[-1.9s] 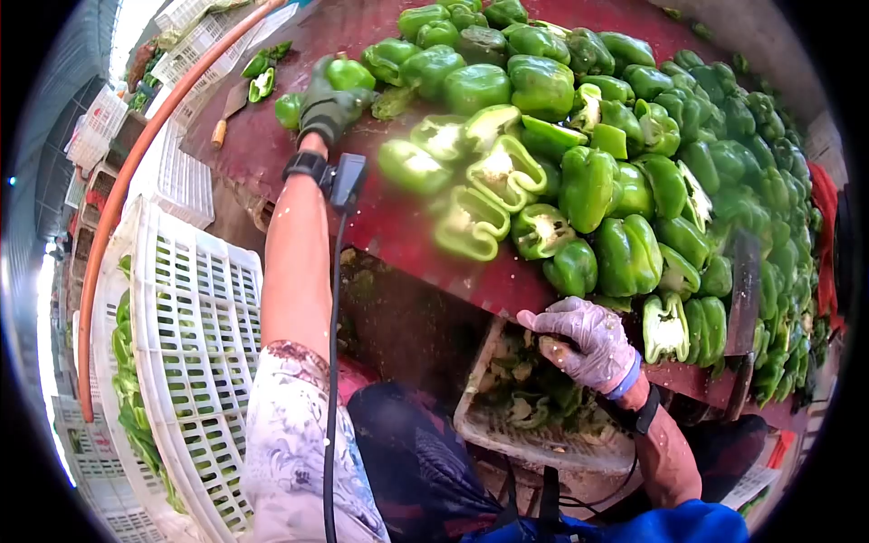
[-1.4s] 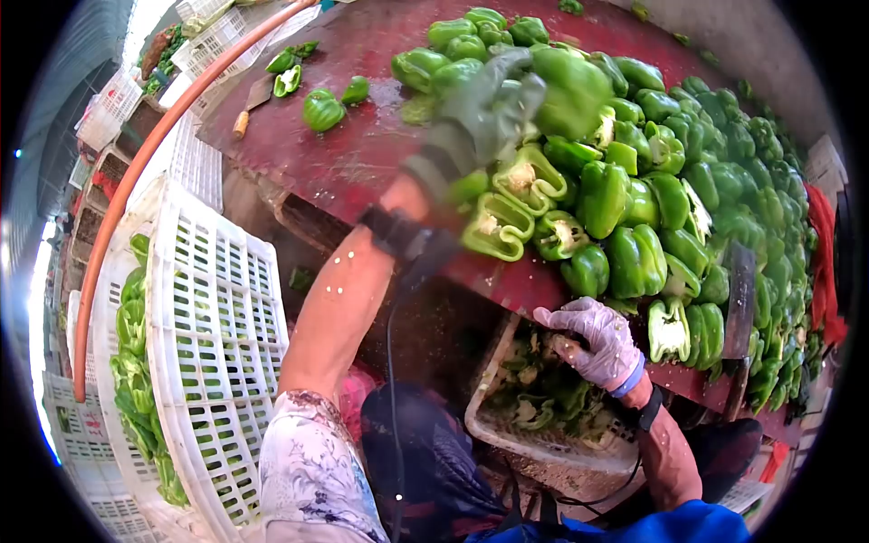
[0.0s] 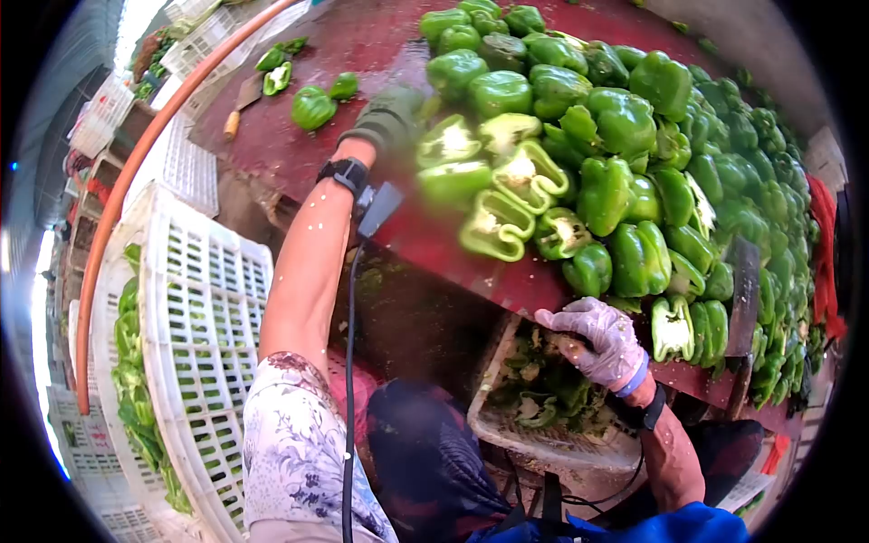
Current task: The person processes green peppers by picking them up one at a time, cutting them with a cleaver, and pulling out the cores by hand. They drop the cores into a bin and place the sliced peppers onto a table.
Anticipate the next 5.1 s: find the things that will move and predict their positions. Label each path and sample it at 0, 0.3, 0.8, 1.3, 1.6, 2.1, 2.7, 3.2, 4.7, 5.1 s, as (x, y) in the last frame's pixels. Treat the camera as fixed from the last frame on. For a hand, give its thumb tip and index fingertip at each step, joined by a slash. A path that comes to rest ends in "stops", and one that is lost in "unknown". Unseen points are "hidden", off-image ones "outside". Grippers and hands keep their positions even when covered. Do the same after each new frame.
cleaver with wooden handle: (743, 315) (743, 315) (743, 315) (743, 315) (743, 315) (743, 315) (735, 314) hidden (616, 292) (501, 307)
lobed green pepper: (622, 119) (622, 119) (622, 119) (622, 119) (622, 119) (622, 119) (645, 96) (697, 77) (487, 259) (484, 251)
small round green pepper: (312, 107) (312, 107) (325, 100) (368, 141) stops
left hand: (428, 126)/(418, 115) (380, 159)/(379, 156) (343, 104)/(331, 92) (414, 173)/(407, 169) (471, 290)/(458, 281) (393, 134)/(384, 143) (683, 107)/(665, 65) (694, 127)/(659, 73) (505, 290)/(470, 234) (482, 269)/(481, 251)
right hand: (563, 342)/(546, 316) (562, 340)/(548, 318) (565, 337)/(546, 316) (569, 335)/(551, 323) (570, 338)/(557, 326) (665, 383)/(659, 373) (735, 376)/(770, 331) (767, 361)/(782, 334) (640, 402)/(673, 352) (601, 435)/(599, 442)

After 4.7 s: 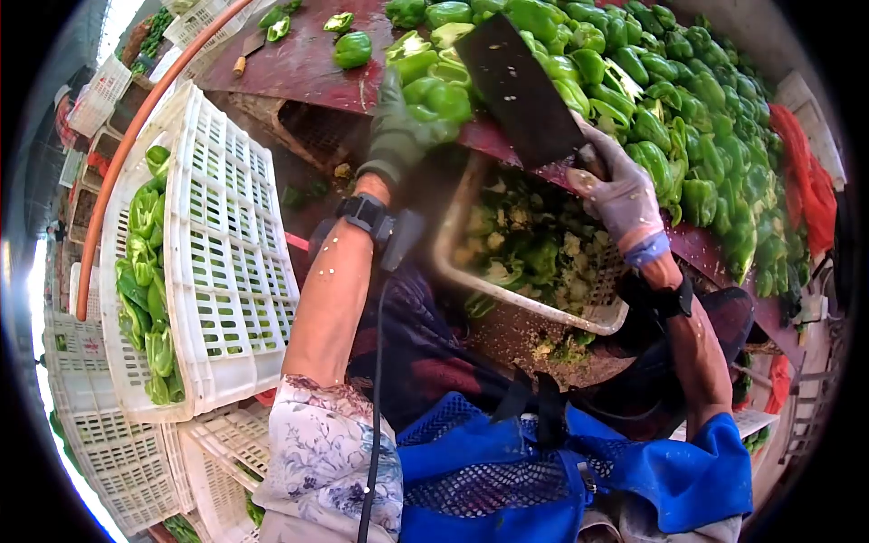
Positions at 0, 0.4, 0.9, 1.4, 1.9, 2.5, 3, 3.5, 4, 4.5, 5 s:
cleaver with wooden handle: (530, 102) (425, 64) (563, 72) (648, 93) (697, 113) (688, 139) (699, 141) (704, 153) stops
lobed green pepper: (437, 106) (436, 106) (435, 102) (536, 33) hidden hidden hidden hidden hidden hidden hidden
split green pepper: hidden hidden hidden hidden (519, 20) (519, 23) (571, 90) (596, 190) (602, 196) (526, 129) (526, 129)
left hand: (447, 110)/(416, 68) (429, 99)/(429, 93) (451, 107)/(437, 103) (547, 84)/(502, 36) (530, 9)/outside (516, 0)/outside (586, 91)/(606, 87) (600, 180)/(620, 179) (594, 231)/(620, 215) (507, 110)/(498, 99) (381, 40)/(365, 31)
right hand: (570, 171)/(580, 121) (512, 135)/(469, 62) (480, 144)/(459, 100) (608, 108)/(595, 60) (715, 155)/(727, 133) (719, 182)/(721, 162) (703, 172)/(725, 138) (675, 180)/(657, 171) (651, 196)/(653, 169) (622, 257)/(615, 202) (627, 257)/(612, 209)

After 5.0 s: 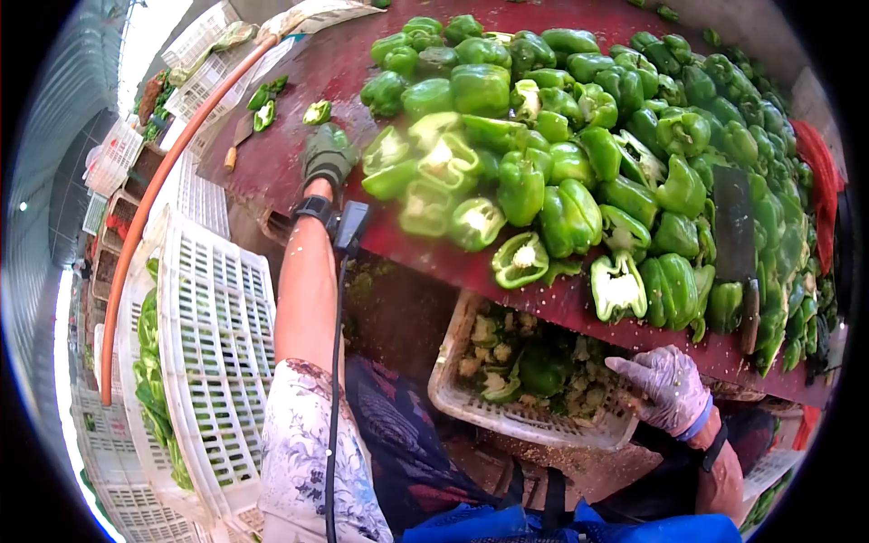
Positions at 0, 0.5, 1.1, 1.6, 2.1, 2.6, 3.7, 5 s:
small round green pepper: (330, 136) hidden hidden (363, 138) (363, 138) (363, 138) hidden hidden
blocky green pepper: hidden hidden hidden hidden hidden hidden (754, 131) (762, 161)
left hand: (356, 140)/(341, 128) (401, 93)/(397, 76) (474, 75)/(468, 30) (512, 108)/(516, 74) (488, 98)/(491, 72) (673, 127)/(691, 88) (682, 35)/(675, 21) (642, 77)/(634, 58)
right hand: (629, 404)/(615, 359) (628, 406)/(608, 362) (742, 317)/(760, 260) (731, 330)/(753, 264) (743, 324)/(755, 266) (748, 320)/(757, 266) (750, 319)/(761, 264) (748, 324)/(751, 262)

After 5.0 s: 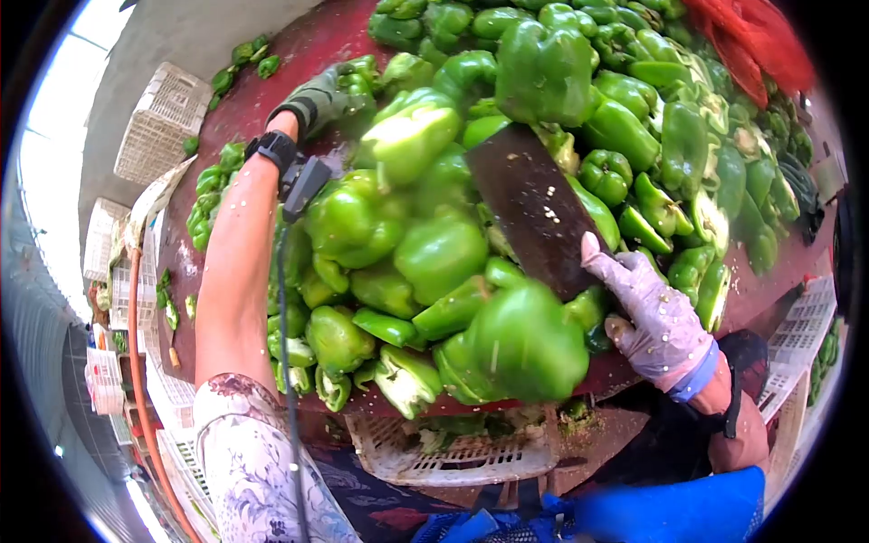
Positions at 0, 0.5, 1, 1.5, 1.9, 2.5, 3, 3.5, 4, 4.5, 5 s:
cleaver with wooden handle: (540, 217) (553, 284) hidden hidden hidden hidden hidden hidden (570, 238) stops
big glossy green pepper: (527, 342) (527, 342) (527, 342) (511, 369) (503, 380) (497, 390) (393, 399) (380, 437) (350, 204) (412, 131) (369, 172)
blocky green pepper: (543, 75) (543, 75) (543, 75) (543, 75) (543, 75) (543, 75) (543, 75) (670, 196) (738, 318) (758, 396) (586, 96)
left hand: (360, 93)/(348, 74) (363, 259)/(359, 211) (450, 492)/(473, 456) (527, 433)/(525, 404) (524, 434)/(520, 398) (503, 439)/(489, 411) (412, 506)/(413, 480) (400, 506)/(380, 482) (443, 444)/(429, 389) (468, 322)/(450, 287) (435, 447)/(428, 433)
right hand: (628, 327)/(590, 250) (618, 336)/(598, 274) (596, 392)/(603, 326) (616, 375)/(625, 313) (623, 370)/(643, 305) (642, 434)/(650, 411) (627, 446)/(628, 432) (514, 461)/(500, 447) (561, 450)/(552, 432) (737, 424)/(781, 398) (634, 166)/(613, 62)

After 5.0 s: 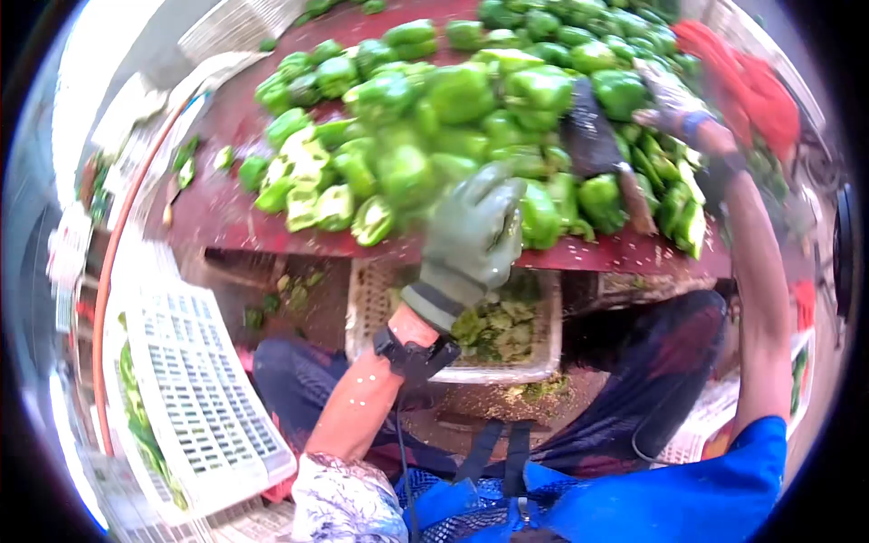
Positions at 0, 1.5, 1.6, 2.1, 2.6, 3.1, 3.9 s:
blocky green pepper: (618, 92) (541, 97) stops
plump green pepper: hidden (298, 123) (288, 125) (329, 151) (299, 158) hidden hidden
left hand: (512, 211)/(517, 185) (302, 119)/(289, 113) (286, 110)/(279, 103) (313, 136)/(311, 105) (341, 64)/(338, 62) (376, 48)/(370, 47) (414, 46)/(430, 29)
right hand: (642, 117)/(639, 61) (638, 198)/(626, 140) (636, 196)/(623, 138) (637, 197)/(632, 147) (632, 191)/(618, 128) (630, 191)/(618, 129) (616, 185)/(620, 130)

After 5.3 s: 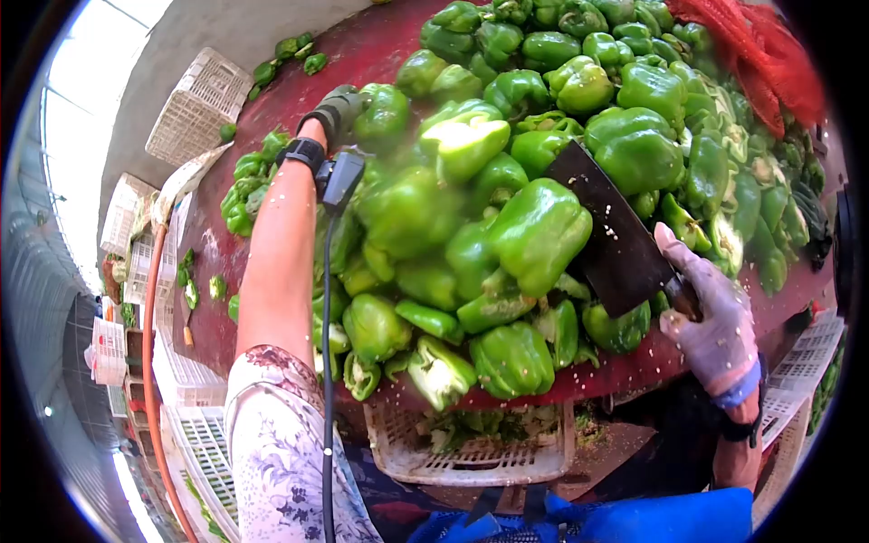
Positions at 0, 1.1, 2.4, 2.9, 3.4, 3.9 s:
cleaver with wooden handle: (618, 242) (669, 275) (663, 171) (651, 172) (639, 173) (685, 181)
long green pepper: hidden hidden (393, 113) (400, 111) (440, 88) (237, 125)
left hand: (370, 98)/(364, 93) (290, 143)/(301, 137) (385, 98)/(379, 105) (395, 101)/(403, 102) (409, 84)/(425, 73) (213, 171)/(264, 123)
right hand: (682, 316)/(671, 237) (713, 371)/(737, 300) (719, 289)/(737, 203) (708, 282)/(726, 203) (701, 287)/(708, 201) (719, 339)/(721, 240)

